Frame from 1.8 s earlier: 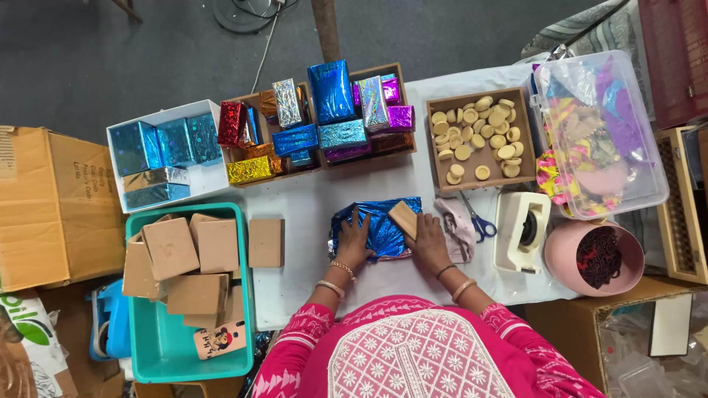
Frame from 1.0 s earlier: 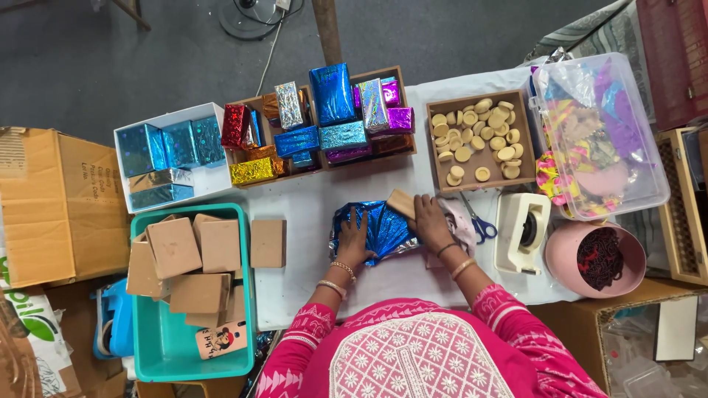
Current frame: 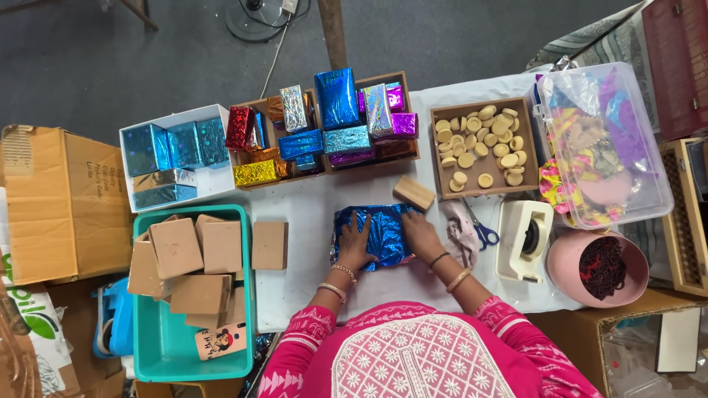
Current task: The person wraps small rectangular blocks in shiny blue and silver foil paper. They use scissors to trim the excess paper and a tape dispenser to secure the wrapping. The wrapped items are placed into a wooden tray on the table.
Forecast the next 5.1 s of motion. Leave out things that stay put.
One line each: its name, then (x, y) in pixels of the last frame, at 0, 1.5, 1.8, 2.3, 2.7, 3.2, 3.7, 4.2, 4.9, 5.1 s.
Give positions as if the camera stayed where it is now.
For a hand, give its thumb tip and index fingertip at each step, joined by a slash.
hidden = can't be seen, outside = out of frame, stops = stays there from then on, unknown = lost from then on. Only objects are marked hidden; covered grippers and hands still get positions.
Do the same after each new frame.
blue foil sheet: (378, 233) (380, 235) (378, 234) (377, 231) (378, 234) (382, 228) (383, 233) (376, 226) (371, 261) (368, 277)
left hand: (376, 262)/(369, 213) (375, 262)/(358, 209) (374, 262)/(357, 209) (373, 261)/(356, 210) (370, 243)/(340, 210) (375, 208)/(378, 199) (376, 213)/(380, 205) (380, 226)/(378, 221) (369, 245)/(369, 242) (377, 252)/(378, 242)
right hand: (407, 229)/(405, 221) (423, 249)/(417, 237) (383, 227)/(386, 223) (392, 244)/(380, 206) (394, 245)/(381, 207) (396, 240)/(383, 204) (396, 233)/(398, 204) (402, 222)/(404, 214) (405, 240)/(405, 240) (397, 246)/(398, 245)

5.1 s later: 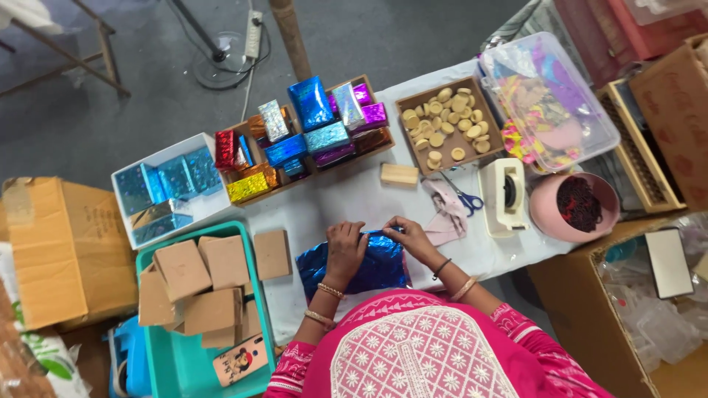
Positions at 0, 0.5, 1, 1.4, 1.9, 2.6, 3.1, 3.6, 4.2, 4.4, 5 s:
blue foil sheet: (363, 263) (371, 260) (370, 251) (369, 251) (367, 246) (370, 251) (369, 255) (370, 257) (373, 256) (374, 257) (380, 253)
blue-handled scissors: (464, 196) (465, 203) (467, 209) (465, 222) (450, 234) (443, 227) (439, 226) (437, 232) stops
pale pink cloth: (446, 212) (445, 219) (447, 195) stops
left hand: (366, 235)/(365, 226) (368, 238)/(366, 236) (370, 229)/(366, 225) (368, 226)/(365, 223) (370, 228)/(366, 225) (375, 232)/(370, 229) (384, 242)/(380, 234) (384, 243)/(380, 236) (390, 242)/(386, 235) (393, 243)/(389, 235) (397, 243)/(393, 234)
right hand: (385, 231)/(385, 231) (457, 204)/(451, 199) (464, 222)/(468, 205) (465, 238)/(454, 235) (461, 245)/(443, 260) (456, 238)/(436, 252) (461, 239)/(434, 250) (454, 253)/(434, 253) (457, 244)/(437, 255) (450, 250)/(436, 256) (447, 255)/(436, 254)

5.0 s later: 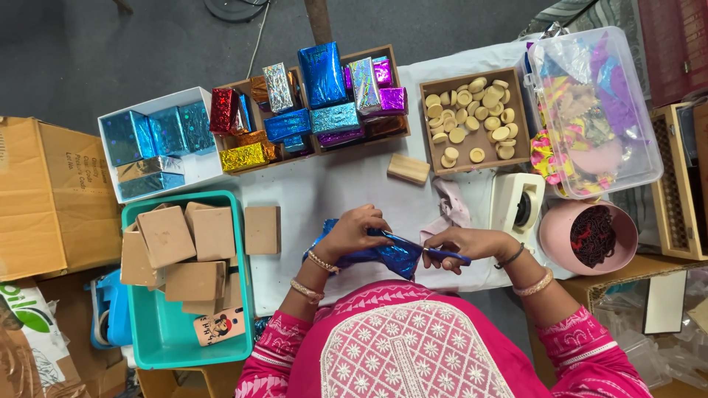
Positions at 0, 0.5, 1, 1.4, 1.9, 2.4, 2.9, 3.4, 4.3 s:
blue foil sheet: (371, 253) (377, 250) (381, 249) (380, 253) (385, 254) (388, 257) (385, 257) stops
left hand: (391, 245)/(388, 235) (388, 243)/(386, 217) (393, 243)/(392, 216) (394, 244)/(393, 218) (398, 244)/(397, 219) (400, 245)/(402, 218) (380, 245)/(376, 230) (382, 241)/(380, 232) (386, 241)/(382, 231)
right hand: (440, 272)/(429, 266) (446, 266)/(433, 264) (440, 265)/(434, 260) (443, 269)/(439, 261) (434, 264)/(433, 257) (431, 264)/(407, 234) (440, 269)/(414, 245) (437, 272)/(424, 248) (431, 267)/(416, 241)

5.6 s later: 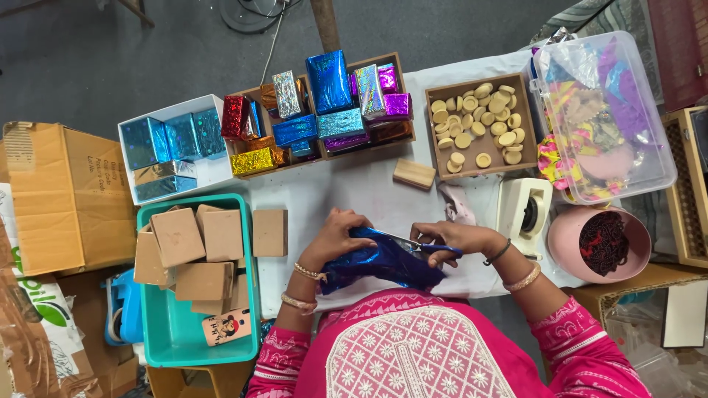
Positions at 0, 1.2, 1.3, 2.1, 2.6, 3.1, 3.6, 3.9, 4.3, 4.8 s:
blue foil sheet: (382, 262) (380, 265) (381, 263) (384, 262) (384, 266) (388, 258) (388, 256) (375, 245) (371, 236) (370, 236)
blue-handled scissors: (421, 247) (415, 247) (414, 250) (410, 247) (401, 245) (401, 243) (446, 223) (480, 236) (481, 231) hidden
left hand: (376, 246)/(371, 229) (365, 246)/(361, 221) (363, 245)/(357, 211) (371, 241)/(364, 201) (375, 246)/(372, 204) (380, 247)/(376, 194) (374, 235)/(373, 203) (359, 221)/(358, 215) (344, 218)/(341, 214) (339, 224)/(333, 220)
right hand: (428, 269)/(418, 247) (421, 270)/(418, 251) (424, 272)/(417, 255) (416, 271)/(414, 257) (412, 268)/(410, 260) (413, 265)/(409, 259) (428, 226)/(436, 205) (466, 233)/(486, 219) (472, 241)/(478, 219) (469, 220)/(470, 213)

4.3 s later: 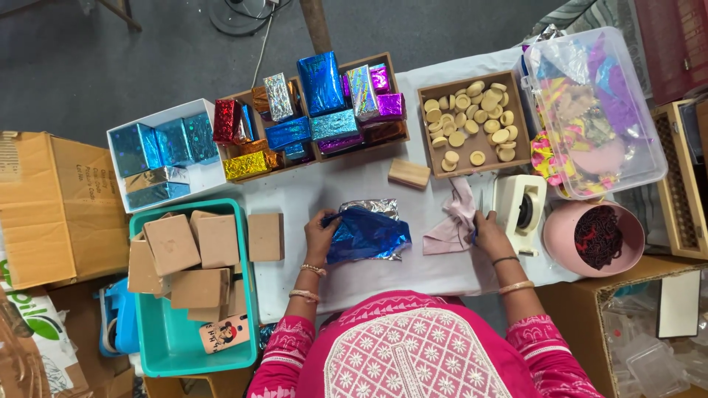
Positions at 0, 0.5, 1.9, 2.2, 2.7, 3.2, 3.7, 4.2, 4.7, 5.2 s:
blue foil sheet: (367, 234) (366, 235) (285, 214) (280, 206) (270, 216) (273, 206) (272, 198) stops
blue and silver foil piece: (376, 209) (376, 209) (376, 209) (376, 209) (376, 209) (376, 209) (376, 209) (353, 263) (371, 237) (379, 229)
tan rectangular block: (264, 237) (264, 237) (246, 238) (254, 235) (248, 259) (270, 265) (271, 236) stops
left hand: (340, 217)/(337, 213) (334, 223)/(329, 219) (281, 244)/(249, 235) (291, 245)/(250, 236) (280, 265)/(247, 268) (299, 278)/(263, 274) (298, 248)/(260, 242) (362, 212)/(352, 202) (391, 184)/(388, 182) (361, 204)/(360, 199)
right hand: (468, 237)/(473, 215) (464, 216)/(465, 209) (307, 202)/(293, 193) (302, 218)/(289, 203) (295, 231)/(279, 205) (293, 224)/(284, 198) (306, 223)/(295, 200) (356, 260)/(348, 224) (379, 220)/(386, 184) (390, 205)/(394, 207)

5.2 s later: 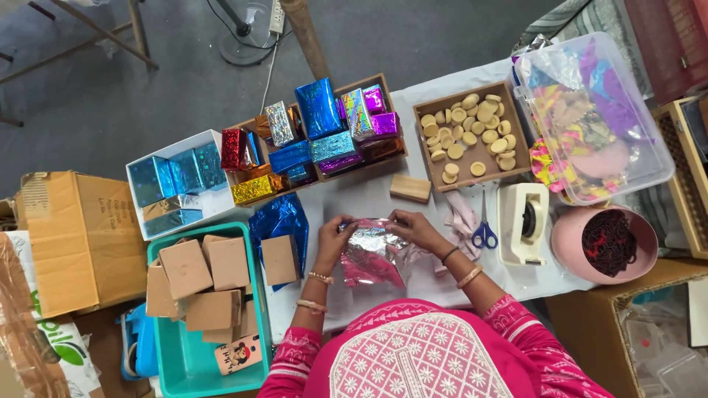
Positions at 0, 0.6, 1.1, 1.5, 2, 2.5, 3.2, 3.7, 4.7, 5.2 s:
light wooden block: (410, 189) (410, 189) (410, 189) (410, 189) (410, 189) (410, 189) (410, 189) (406, 188) (405, 191) (356, 231)
blue and silver foil piece: (374, 252) (356, 238) (361, 233) (362, 236) (364, 224) (365, 223) (359, 228) (358, 223) (359, 226) (347, 216)
left hand: (359, 226)/(358, 221) (320, 224)/(319, 222) (322, 245)/(324, 251) (347, 233)/(327, 218) (363, 245)/(361, 237) (380, 255)/(380, 245) (381, 245)/(384, 228) (372, 250)/(379, 221) (384, 255)/(380, 224) (385, 245)/(381, 232)
right hand: (388, 226)/(393, 226) (396, 206)/(394, 200) (374, 183)/(382, 183) (361, 196)/(362, 193) (377, 190)/(379, 186) (389, 190)/(386, 191) (390, 220)/(395, 201) (403, 197)/(405, 190) (396, 201)/(410, 186) (350, 246)/(351, 219)

